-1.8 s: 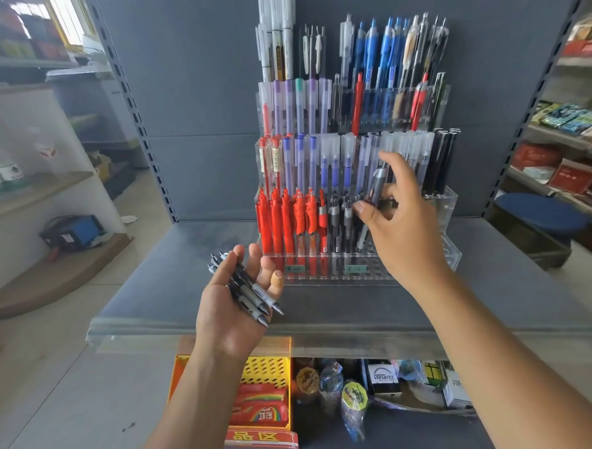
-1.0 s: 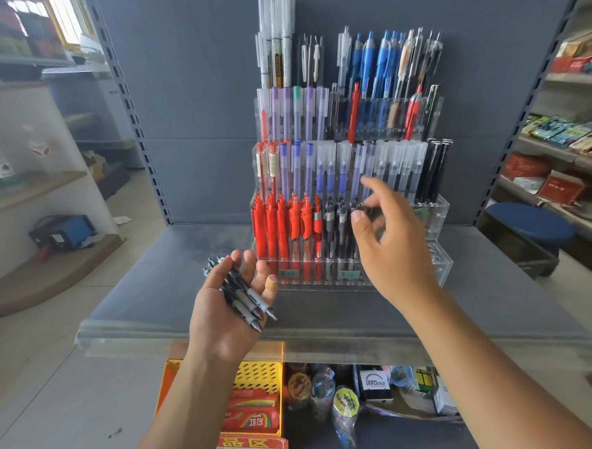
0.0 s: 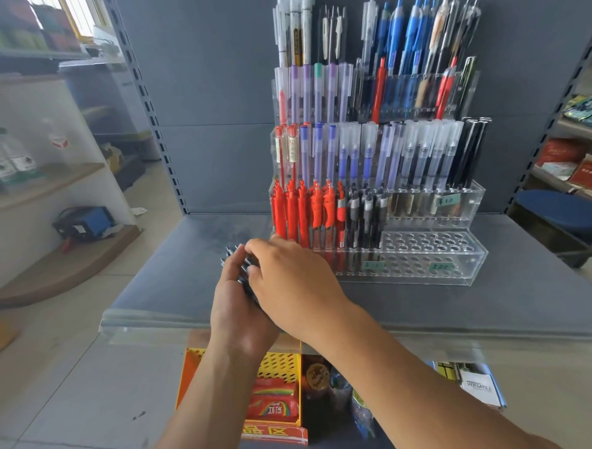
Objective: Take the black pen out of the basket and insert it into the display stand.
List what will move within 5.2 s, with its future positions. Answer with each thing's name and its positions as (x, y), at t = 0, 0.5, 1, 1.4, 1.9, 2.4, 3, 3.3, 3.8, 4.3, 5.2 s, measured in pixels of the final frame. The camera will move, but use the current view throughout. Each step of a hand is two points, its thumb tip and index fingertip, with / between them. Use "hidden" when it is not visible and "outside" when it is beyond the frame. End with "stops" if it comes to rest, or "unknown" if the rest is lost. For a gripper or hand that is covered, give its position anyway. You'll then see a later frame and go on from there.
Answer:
bunch of black pens with grey grips: (242, 273) (243, 274) (253, 288) (254, 289) (254, 288) stops
black pen with grey grip: hidden hidden (258, 253) (287, 258) (334, 206) (416, 166) (428, 166) (407, 184) (394, 202) (391, 215) (385, 220)
right hand: (248, 257)/(242, 241) (262, 269)/(251, 238) (269, 272)/(244, 227) (272, 253)/(263, 183) (327, 207)/(325, 133) (411, 155)/(458, 85) (419, 163)/(450, 103) (398, 185)/(415, 135) (392, 209)/(393, 155) (389, 218)/(385, 174) (299, 227)/(282, 218)

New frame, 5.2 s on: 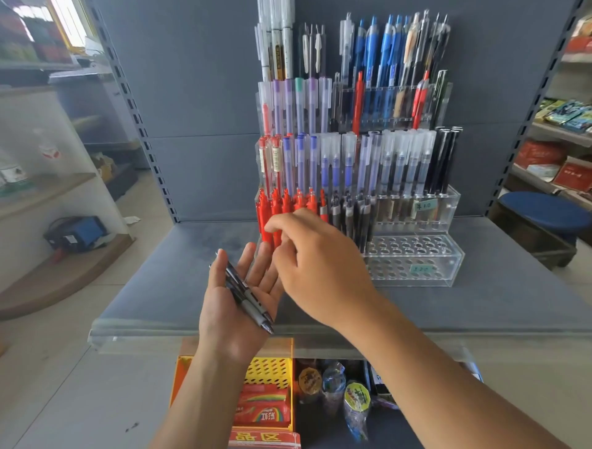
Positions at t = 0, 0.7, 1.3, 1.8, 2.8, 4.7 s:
black pen with grey grip: hidden (227, 268) (242, 252) (318, 176) (394, 191) (369, 225)
black pen with grey grip: hidden hidden (247, 299) (247, 297) (245, 298) (260, 318)
left hand: (225, 246)/(261, 239) (210, 253)/(263, 243) (210, 258)/(265, 248) (205, 261)/(257, 244) (207, 260)/(258, 243) (233, 262)/(265, 243)
right hand: (280, 234)/(265, 226) (223, 264)/(237, 269) (237, 256)/(246, 244) (301, 185)/(335, 87) (373, 203)/(409, 144) (216, 269)/(208, 247)

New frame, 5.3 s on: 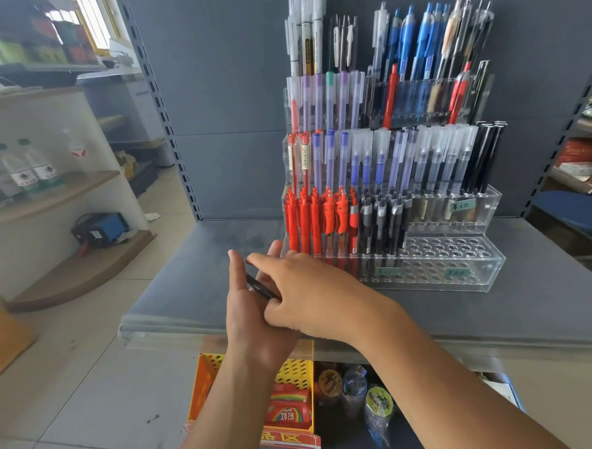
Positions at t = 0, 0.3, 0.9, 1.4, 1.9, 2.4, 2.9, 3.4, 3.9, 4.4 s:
black pen with grey grip: (265, 291) (278, 274) (390, 186) (430, 199) (430, 196) (412, 221) (413, 227) (413, 227) (413, 227) hidden
left hand: (238, 248)/(286, 239) (235, 249)/(292, 241) (241, 250)/(285, 242) (247, 249)/(286, 240) (248, 249)/(286, 239) (251, 248)/(288, 237) (250, 249)/(286, 238) (266, 249)/(288, 242) (281, 267)/(299, 263) (319, 424)/(324, 419)
right hand: (263, 298)/(241, 253) (281, 291)/(250, 226) (380, 209)/(395, 105) (420, 214)/(445, 142) (416, 209)/(446, 138) (407, 230)/(404, 180) (408, 240)/(405, 192) (410, 244)/(412, 182) (456, 282)/(436, 256) outside

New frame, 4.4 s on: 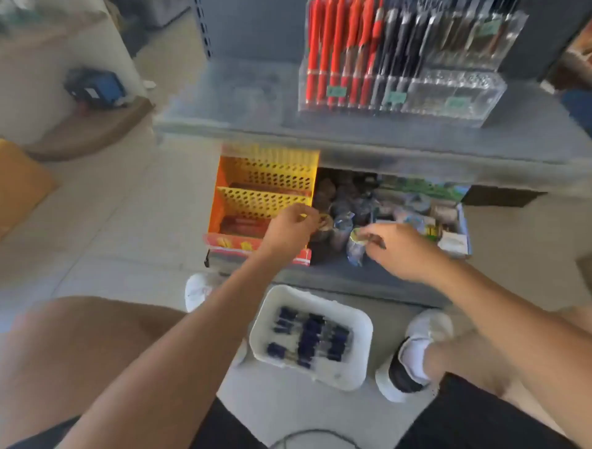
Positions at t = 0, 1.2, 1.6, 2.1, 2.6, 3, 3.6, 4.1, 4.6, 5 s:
bunch of black pens: hidden hidden (317, 364) (318, 360) (298, 332) (277, 330) (267, 317) (267, 318) (268, 318) (271, 322)
black pen: hidden hidden hidden hidden hidden hidden hidden (319, 328) (305, 330) (281, 310)
left hand: (317, 217)/(320, 219) (286, 311)/(287, 319) (287, 320)/(289, 334) (287, 317)/(290, 328) (284, 309)/(289, 332) (287, 314)/(287, 324) (272, 300)/(276, 305) (270, 301)/(276, 307) (270, 298)/(276, 307) (269, 289)/(279, 306)
right hand: (367, 242)/(356, 245) (325, 368)/(324, 354) (324, 365)/(326, 354) (333, 364)/(328, 360) (298, 344)/(294, 349) (281, 327)/(283, 344) (317, 339)/(314, 323) (314, 353)/(322, 343) (311, 351)/(322, 345) (281, 328)/(291, 336)

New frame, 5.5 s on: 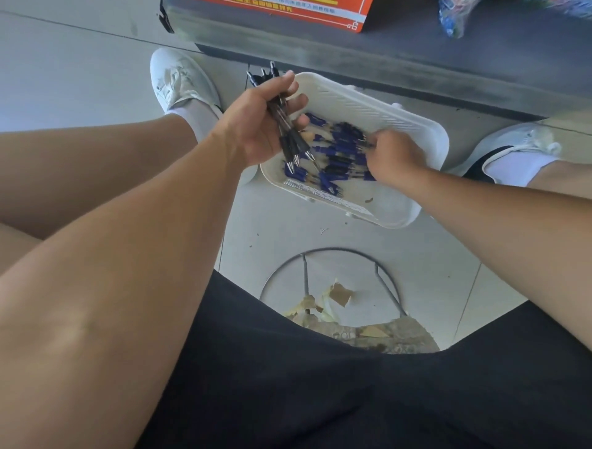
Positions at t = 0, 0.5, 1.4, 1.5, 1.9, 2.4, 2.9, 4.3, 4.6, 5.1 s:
bunch of black pens: (283, 120) (283, 118) (296, 129) (290, 132) (283, 126) (283, 125) (286, 128) (280, 124) stops
black pen: hidden hidden hidden hidden (355, 161) (352, 163) (346, 153) hidden hidden hidden
left hand: (294, 84)/(298, 98) (294, 81)/(301, 98) (276, 56)/(311, 104) (295, 73)/(307, 103) (301, 89)/(305, 103) (302, 90)/(308, 101) (298, 86)/(306, 105) (282, 78)/(294, 99) stops
right hand: (379, 147)/(373, 156) (376, 146)/(378, 148) (335, 92)/(323, 101) (361, 92)/(349, 99) (363, 172)/(354, 180) (362, 174)/(366, 160) (344, 157)/(336, 149) (369, 157)/(365, 169) (373, 169)/(370, 168) (354, 167)/(352, 169)

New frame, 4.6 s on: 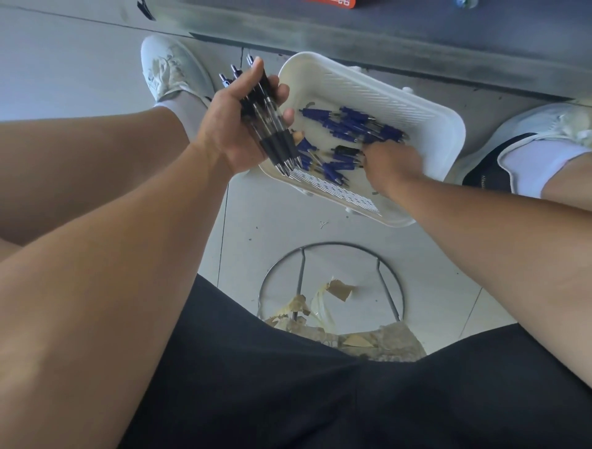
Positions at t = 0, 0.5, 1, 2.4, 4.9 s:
bunch of black pens: (265, 118) (267, 118) (276, 117) outside hidden
black pen: (358, 155) (349, 153) (291, 102) hidden hidden
left hand: (265, 67)/(280, 92) (265, 68)/(281, 90) (218, 40)/(301, 81) outside unknown
right hand: (376, 159)/(373, 158) (353, 159)/(352, 160) (303, 99)/(297, 99) outside unknown

